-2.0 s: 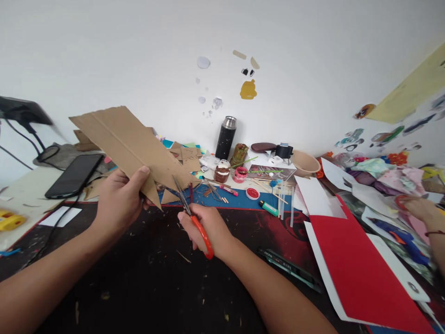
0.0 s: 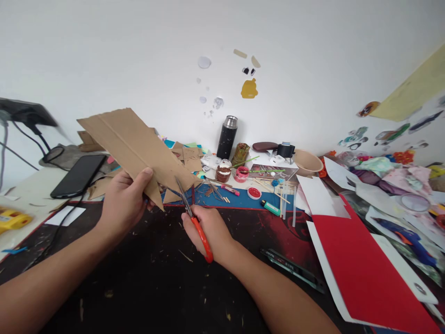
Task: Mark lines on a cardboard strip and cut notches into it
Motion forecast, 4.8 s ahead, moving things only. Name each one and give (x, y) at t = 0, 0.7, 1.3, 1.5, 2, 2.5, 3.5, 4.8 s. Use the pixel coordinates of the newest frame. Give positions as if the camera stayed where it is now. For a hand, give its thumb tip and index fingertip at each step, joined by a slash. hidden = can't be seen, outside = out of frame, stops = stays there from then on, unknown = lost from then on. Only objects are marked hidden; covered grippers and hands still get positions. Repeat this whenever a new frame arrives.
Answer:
left hand: (157, 168)/(149, 175) (164, 171)/(155, 184) (164, 173)/(157, 185) (165, 174)/(157, 184) stops
right hand: (181, 217)/(192, 227) (163, 225)/(179, 225) (175, 217)/(189, 229) (179, 217)/(191, 229) (181, 218)/(192, 228) (168, 224)/(181, 228) (162, 227)/(178, 228) (180, 218)/(191, 230)

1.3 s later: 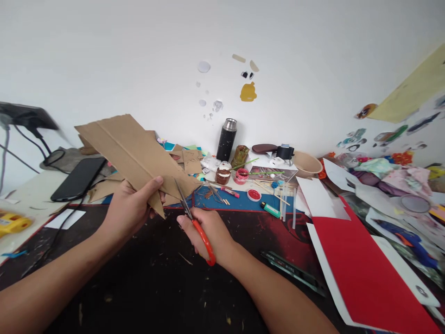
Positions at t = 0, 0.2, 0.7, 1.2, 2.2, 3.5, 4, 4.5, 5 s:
brown cardboard strip: (136, 155) (137, 155) (137, 155) (139, 154) (140, 155) (140, 157) (139, 155) (130, 146) (127, 148)
left hand: (164, 176)/(157, 188) (165, 177)/(157, 187) (166, 177)/(158, 187) (166, 176)/(156, 187) (168, 177)/(156, 187) (168, 178)/(159, 187) (167, 177)/(158, 185) (166, 178)/(157, 187) (159, 170)/(149, 180)
right hand: (175, 220)/(189, 232) (179, 219)/(191, 232) (181, 220)/(192, 230) (168, 227)/(181, 231) (161, 230)/(178, 230) (180, 221)/(190, 233) (165, 230)/(180, 231) stops

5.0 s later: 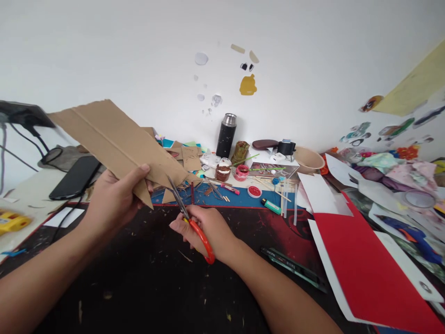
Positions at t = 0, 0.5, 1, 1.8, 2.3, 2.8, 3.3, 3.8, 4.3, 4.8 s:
brown cardboard strip: (121, 144) (129, 148) (129, 146) (136, 155) (135, 154) (127, 146) (142, 158) stops
left hand: (156, 166)/(146, 177) (162, 172)/(151, 183) (168, 177)/(158, 185) (167, 177)/(157, 183) (167, 177)/(157, 185) (166, 177)/(155, 190) (170, 179)/(161, 187) stops
right hand: (162, 227)/(176, 227) (163, 224)/(176, 226) (169, 221)/(178, 228) (178, 219)/(191, 230) (175, 221)/(186, 231) (164, 227)/(178, 228) (169, 222)/(181, 228) (174, 219)/(190, 229) (181, 219)/(192, 229) (181, 219)/(192, 228)

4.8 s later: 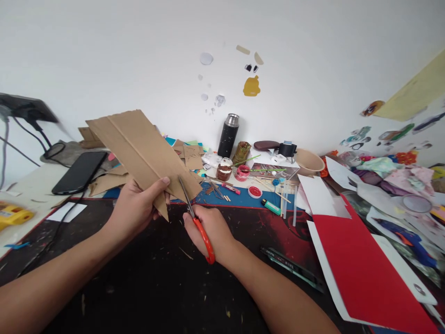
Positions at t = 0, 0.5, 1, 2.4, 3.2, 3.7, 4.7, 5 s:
brown cardboard strip: (145, 156) (143, 153) (142, 150) (135, 143) (148, 155) (150, 158) (147, 154) (145, 153)
right hand: (183, 217)/(193, 226) (169, 223)/(181, 226) (166, 226)/(180, 226) (165, 225)/(177, 225) (165, 224)/(180, 228) (173, 220)/(186, 228) (179, 218)/(187, 229) (171, 222)/(181, 226)

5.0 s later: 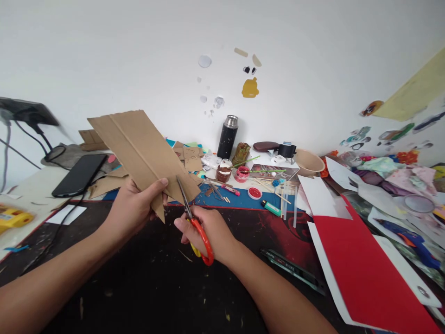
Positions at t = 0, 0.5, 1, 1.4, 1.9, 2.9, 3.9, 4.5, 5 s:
brown cardboard strip: (144, 156) (143, 156) (144, 156) (144, 158) (148, 161) (148, 163) (88, 135) (176, 236) (174, 238)
scissors with red and yellow handles: (191, 219) (191, 217) (194, 219) (194, 219) (194, 219) (193, 221) (186, 223) (215, 193) (207, 201)
left hand: (172, 179)/(162, 182) (170, 179)/(161, 182) (175, 183)/(163, 190) (174, 181)/(164, 190) (175, 181)/(165, 189) (175, 182)/(165, 189) (134, 152)/(121, 151) (154, 187)/(176, 179) (155, 193)/(179, 188)
right hand: (170, 224)/(181, 228) (165, 226)/(179, 226) (171, 221)/(181, 227) (172, 221)/(185, 231) (176, 219)/(191, 230) (181, 219)/(192, 229) (173, 230)/(177, 231) (210, 183)/(201, 198) (191, 201)/(198, 214)

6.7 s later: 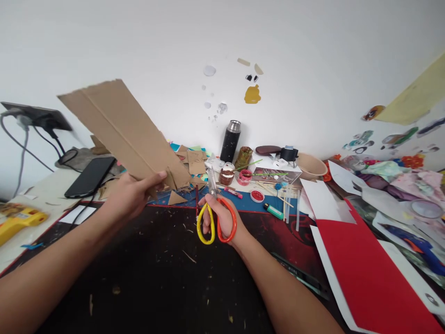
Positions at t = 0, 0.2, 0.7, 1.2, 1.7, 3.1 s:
brown cardboard strip: (127, 134) (149, 151) (170, 170) (171, 173) (171, 174) (178, 176)
scissors with red and yellow handles: (214, 199) (215, 199) (211, 205) (212, 203) (212, 203) (208, 208)
left hand: (171, 173)/(165, 169) (176, 179)/(170, 174) (190, 190)/(183, 192) (190, 191)/(183, 197) (189, 192)/(182, 199) (188, 193)/(178, 200)
right hand: (203, 193)/(200, 204) (205, 192)/(200, 203) (197, 199)/(200, 212) (196, 200)/(200, 211) (195, 200)/(199, 210) (187, 209)/(193, 214)

